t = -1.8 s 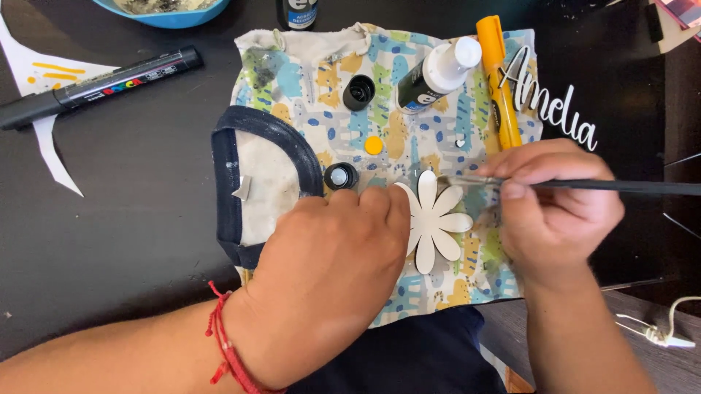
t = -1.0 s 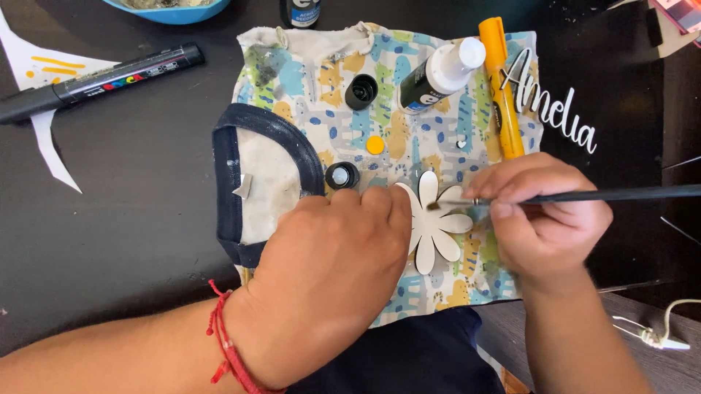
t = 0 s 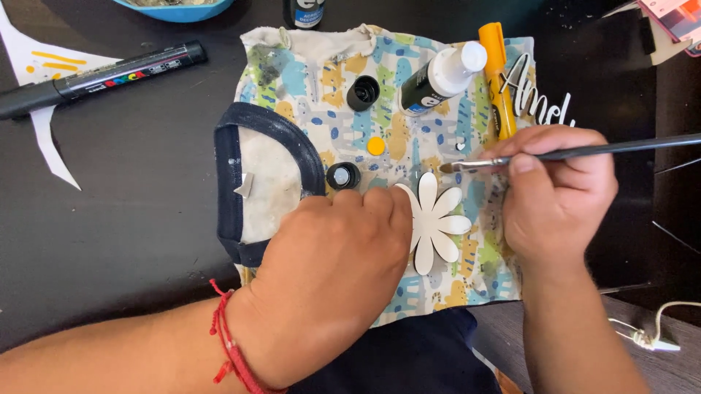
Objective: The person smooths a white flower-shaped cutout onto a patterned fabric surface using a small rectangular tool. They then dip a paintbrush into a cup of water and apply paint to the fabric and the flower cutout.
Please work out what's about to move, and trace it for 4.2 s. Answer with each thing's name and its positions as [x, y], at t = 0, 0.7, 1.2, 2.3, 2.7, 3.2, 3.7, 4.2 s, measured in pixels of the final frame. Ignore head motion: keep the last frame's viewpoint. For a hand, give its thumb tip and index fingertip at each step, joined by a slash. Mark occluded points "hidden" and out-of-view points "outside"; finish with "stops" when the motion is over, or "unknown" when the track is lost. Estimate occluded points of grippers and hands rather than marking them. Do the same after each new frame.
black-handled paintbrush: [586, 151] [575, 179] [583, 180] [580, 160] [591, 140] [594, 145] [577, 148] [583, 152]
white flower cutout: [426, 223] [425, 224] [424, 224] [422, 225] [415, 223] [408, 222] [405, 222] [403, 224]
right hand: [516, 153]/[531, 151] [490, 186]/[501, 188] [502, 173]/[516, 177] [523, 169]/[540, 163] [527, 147]/[544, 143] [524, 150]/[540, 146] [498, 162]/[515, 159] [506, 161]/[525, 155]

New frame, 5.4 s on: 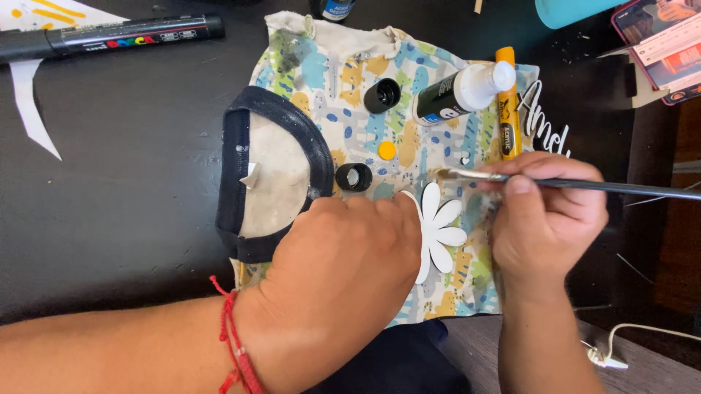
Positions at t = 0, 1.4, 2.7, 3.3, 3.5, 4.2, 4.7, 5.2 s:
black-handled paintbrush: [580, 184] [593, 251] [515, 282] [663, 305] [553, 310] [546, 334] [588, 300] [635, 274]
white flower cutout: [426, 233] [425, 232] [425, 232] [425, 232] [425, 232] [433, 232] [433, 231] [420, 251]
left hand: [373, 234]/[380, 244] [343, 202]/[363, 144] [339, 176]/[353, 173] [389, 240]/[397, 203] [390, 247]/[355, 256] [391, 234]/[387, 220] [388, 232]/[411, 203] [399, 257]/[432, 212]
right hand: [516, 172]/[534, 174] [508, 226]/[529, 215] [424, 228]/[439, 227] [623, 281]/[623, 277] [523, 280]/[540, 287] [507, 285]/[516, 293] [551, 275]/[592, 269] [591, 265]/[601, 260]

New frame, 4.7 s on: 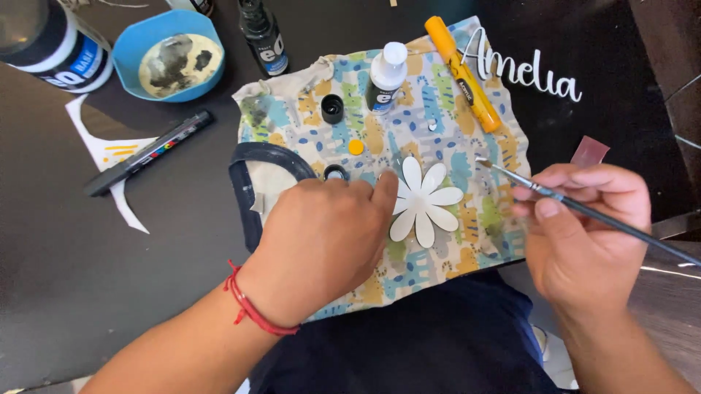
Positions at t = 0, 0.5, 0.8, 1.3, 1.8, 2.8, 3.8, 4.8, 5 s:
black-handled paintbrush: [586, 210] [624, 167] [638, 167] [614, 165] [538, 138] [537, 176] [547, 147] [534, 123] [545, 121]
white flower cutout: [418, 200] [417, 228] stops
left hand: [368, 213]/[379, 183] [373, 228]/[388, 183] [382, 226]/[392, 172] [406, 282]/[387, 241] [419, 322]/[414, 287] [400, 310]/[391, 300] [394, 305]/[386, 301] stops
right hand: [541, 200]/[579, 179] [572, 176]/[579, 167] [579, 176]/[578, 171] [544, 178]/[551, 167] [477, 188]/[471, 158] [461, 216]/[461, 199] [467, 182]/[468, 165] [459, 171]/[459, 151] [475, 151]/[481, 138]

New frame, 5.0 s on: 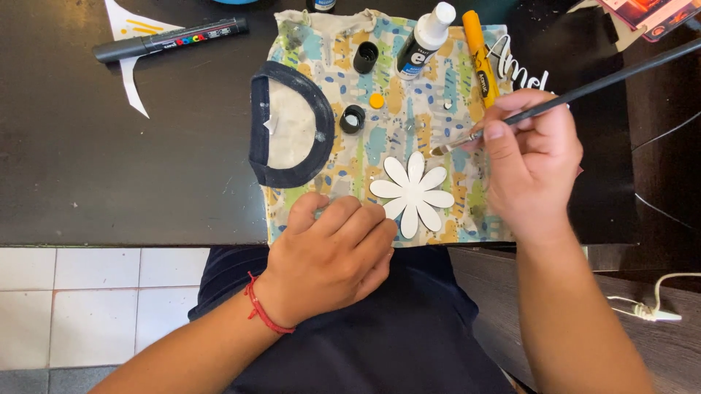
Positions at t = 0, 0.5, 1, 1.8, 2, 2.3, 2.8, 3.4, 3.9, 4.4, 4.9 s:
black-handled paintbrush: [559, 101] [554, 101] [550, 102] [544, 104] [537, 92] [545, 91] [607, 141] [597, 160] [599, 169] [617, 151] [615, 144]
white flower cutout: [412, 194] [412, 194] [412, 194] [412, 194] [412, 194] [412, 194] [412, 194] [412, 194] [415, 194] [423, 201] [424, 204]
left hand: [386, 236]/[378, 233] [387, 237]/[379, 230] [385, 234]/[375, 232] [385, 234]/[375, 231] [385, 234]/[375, 231] [384, 233]/[373, 231] [395, 235]/[395, 195] [384, 226]/[381, 179] [391, 230]/[391, 182] [393, 230]/[399, 186] [391, 231]/[397, 189]
right hand: [493, 118]/[500, 109] [483, 126]/[487, 113] [488, 126]/[495, 107] [478, 132]/[482, 116] [471, 121]/[472, 109] [491, 113]/[497, 93] [574, 148]/[574, 140] [559, 167]/[558, 162] [552, 175]/[548, 168] [557, 164]/[558, 152] [557, 144]/[567, 138]

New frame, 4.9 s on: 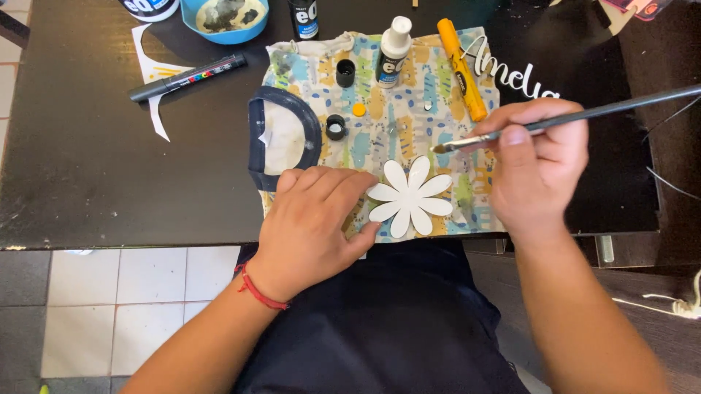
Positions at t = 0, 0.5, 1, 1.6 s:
black-handled paintbrush: [564, 119] [568, 132] [562, 140] [540, 159]
right hand: [509, 126]/[521, 120] [521, 135]/[535, 128] [521, 143]/[529, 134] [471, 175]/[477, 165]

